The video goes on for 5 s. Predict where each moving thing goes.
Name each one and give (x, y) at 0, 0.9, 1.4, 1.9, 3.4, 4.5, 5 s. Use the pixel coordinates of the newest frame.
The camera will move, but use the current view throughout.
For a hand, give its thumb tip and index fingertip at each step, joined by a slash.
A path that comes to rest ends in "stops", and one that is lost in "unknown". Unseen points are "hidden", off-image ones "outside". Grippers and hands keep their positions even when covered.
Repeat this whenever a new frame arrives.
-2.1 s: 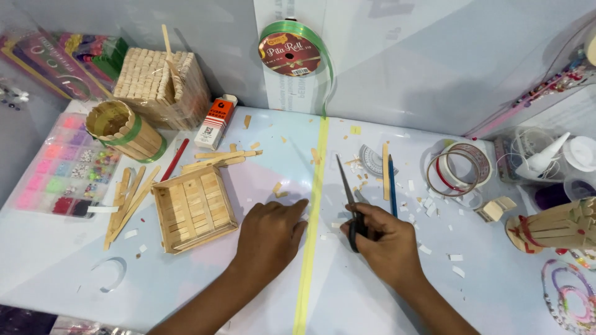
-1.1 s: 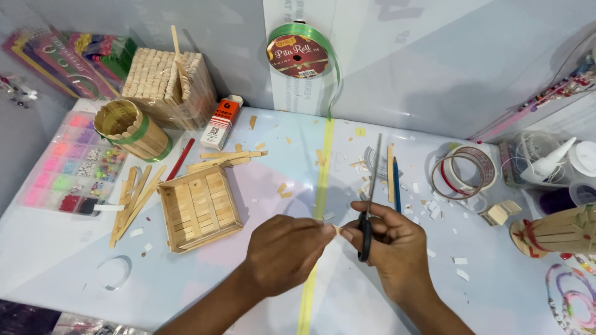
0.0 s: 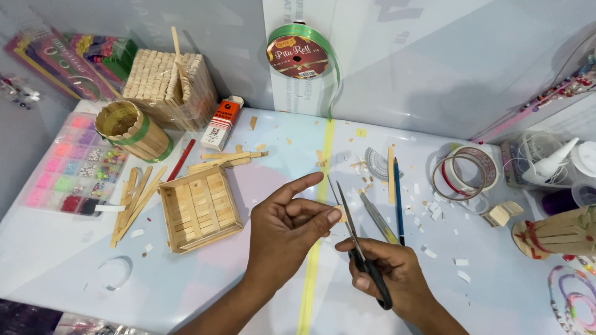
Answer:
black-handled scissors: (356, 244) (354, 242) (354, 241) (355, 239) (385, 203) (386, 203) (380, 208)
left hand: (339, 214)/(323, 176) (338, 210)/(324, 178) (339, 210)/(325, 176) (340, 210)/(326, 176) (274, 195)/(281, 189) (297, 215)/(299, 219) (304, 219)/(309, 219)
right hand: (352, 274)/(340, 247) (350, 274)/(340, 246) (348, 275)/(342, 245) (348, 274)/(343, 245) (370, 229)/(390, 196) (371, 228)/(389, 194) (365, 239)/(381, 200)

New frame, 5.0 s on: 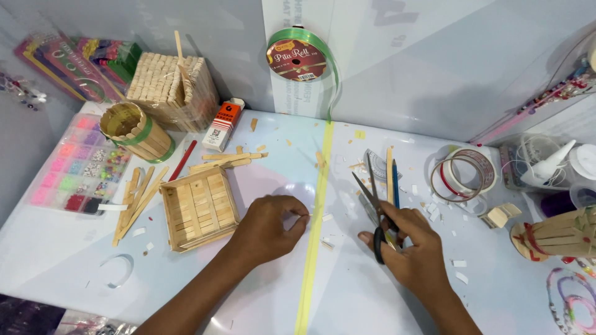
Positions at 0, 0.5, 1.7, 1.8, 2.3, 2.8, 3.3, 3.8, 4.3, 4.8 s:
black-handled scissors: (378, 208) (352, 250) (354, 243) (353, 243) (357, 252) (355, 255) (353, 255) (353, 255) (355, 245) (355, 243)
small wooden stick piece: hidden (333, 216) (340, 215) (339, 215) (332, 219) (330, 227) (330, 228) (329, 230) (334, 211) (331, 212)
left hand: (303, 219)/(308, 220) (331, 219)/(326, 168) (340, 217)/(335, 181) (339, 214)/(332, 184) (331, 218)/(319, 162) (328, 225)/(316, 160) (327, 226)/(322, 166) (327, 227)/(322, 167) (339, 218)/(313, 169) (335, 219)/(327, 201)
right hand: (363, 239)/(379, 201) (350, 283)/(335, 253) (347, 282)/(340, 250) (345, 282)/(339, 249) (360, 283)/(342, 258) (354, 287)/(339, 263) (353, 287)/(339, 262) (354, 290)/(339, 262) (347, 282)/(343, 248) (348, 283)/(343, 247)

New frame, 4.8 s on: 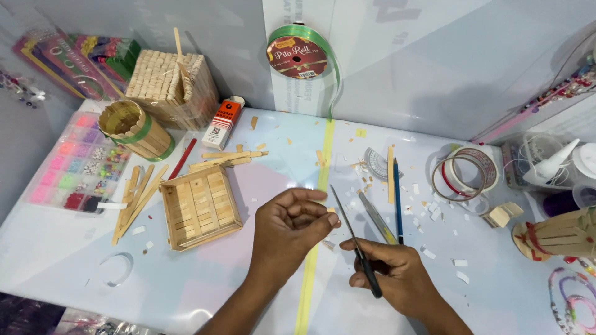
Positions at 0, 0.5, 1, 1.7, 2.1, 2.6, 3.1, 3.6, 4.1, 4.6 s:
small wooden stick piece: (332, 211) (331, 207) (340, 206) (347, 202) (351, 201) (356, 200) (337, 200) (320, 193) (322, 186) (316, 181)
left hand: (336, 218)/(327, 199) (329, 210)/(327, 185) (336, 207)/(327, 182) (342, 203)/(331, 186) (346, 203)/(334, 186) (350, 203)/(338, 185) (332, 200)/(335, 190) (318, 197)/(324, 176) (323, 193)/(323, 176) (314, 188)/(324, 172)

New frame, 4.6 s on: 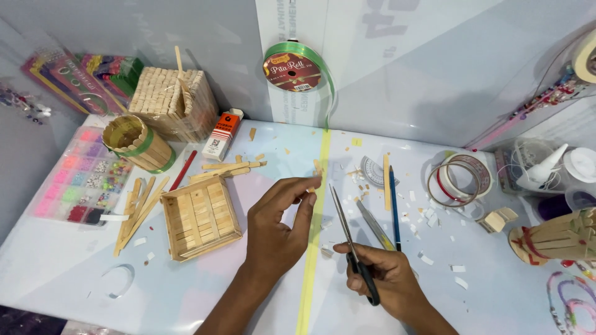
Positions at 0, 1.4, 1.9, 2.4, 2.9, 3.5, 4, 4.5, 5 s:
black-handled scissors: (352, 247) (351, 247) (352, 245) (351, 244) (351, 245) (352, 247) (352, 244) (381, 220) (383, 218)
small wooden stick piece: (311, 190) (334, 212) (333, 211) (334, 210) (334, 209) (334, 213) (335, 213) (321, 207) hidden
left hand: (310, 196)/(319, 181) (332, 209)/(319, 180) (333, 208)/(319, 177) (333, 208)/(319, 177) (333, 208)/(319, 176) (333, 211)/(320, 179) (335, 209)/(322, 180) (320, 204)/(323, 197) (272, 196)/(279, 186)
right hand: (348, 279)/(337, 248) (350, 280)/(337, 250) (348, 276)/(338, 250) (348, 277)/(338, 249) (350, 277)/(339, 248) (352, 278)/(339, 249) (348, 277)/(341, 249) (370, 245)/(367, 224) (373, 241)/(368, 220)

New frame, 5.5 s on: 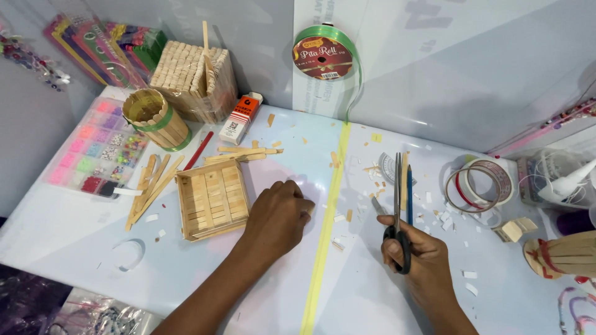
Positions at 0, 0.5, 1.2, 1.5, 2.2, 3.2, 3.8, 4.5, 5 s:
black-handled scissors: (398, 219) (395, 219) (373, 236) stops
left hand: (300, 214)/(303, 220) (316, 221)/(321, 222) (360, 201)/(353, 187) (360, 198)/(351, 184) (361, 196)/(350, 183) (360, 198)/(351, 183) stops
right hand: (388, 240)/(381, 221) (384, 239)/(379, 223) (367, 262)/(355, 235) (368, 265)/(355, 237) (366, 265)/(355, 238) (364, 265)/(357, 238) (361, 267)/(358, 239) (374, 267)/(357, 242) (368, 269)/(356, 243)

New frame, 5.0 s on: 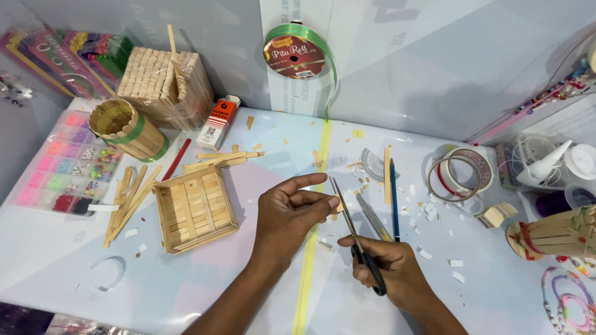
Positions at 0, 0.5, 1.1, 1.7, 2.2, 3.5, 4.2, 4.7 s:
black-handled scissors: (356, 238) (356, 237) (368, 223) (357, 236) (356, 236) (365, 225) (366, 232) (361, 242)
small wooden stick piece: (339, 205) (339, 205) (332, 201) (341, 198) (341, 198) (337, 198) (329, 192) hidden
left hand: (337, 200)/(328, 179) (337, 200)/(329, 181) (327, 196)/(332, 180) (337, 200)/(338, 195) (338, 199)/(339, 196) (333, 201)/(338, 200) (327, 196)/(329, 195) (295, 216)/(299, 216)
right hand: (355, 268)/(342, 242) (349, 269)/(343, 241) (359, 250)/(354, 227) (355, 270)/(342, 239) (353, 268)/(343, 239) (357, 255)/(352, 229) (366, 265)/(348, 234) (358, 273)/(342, 248)

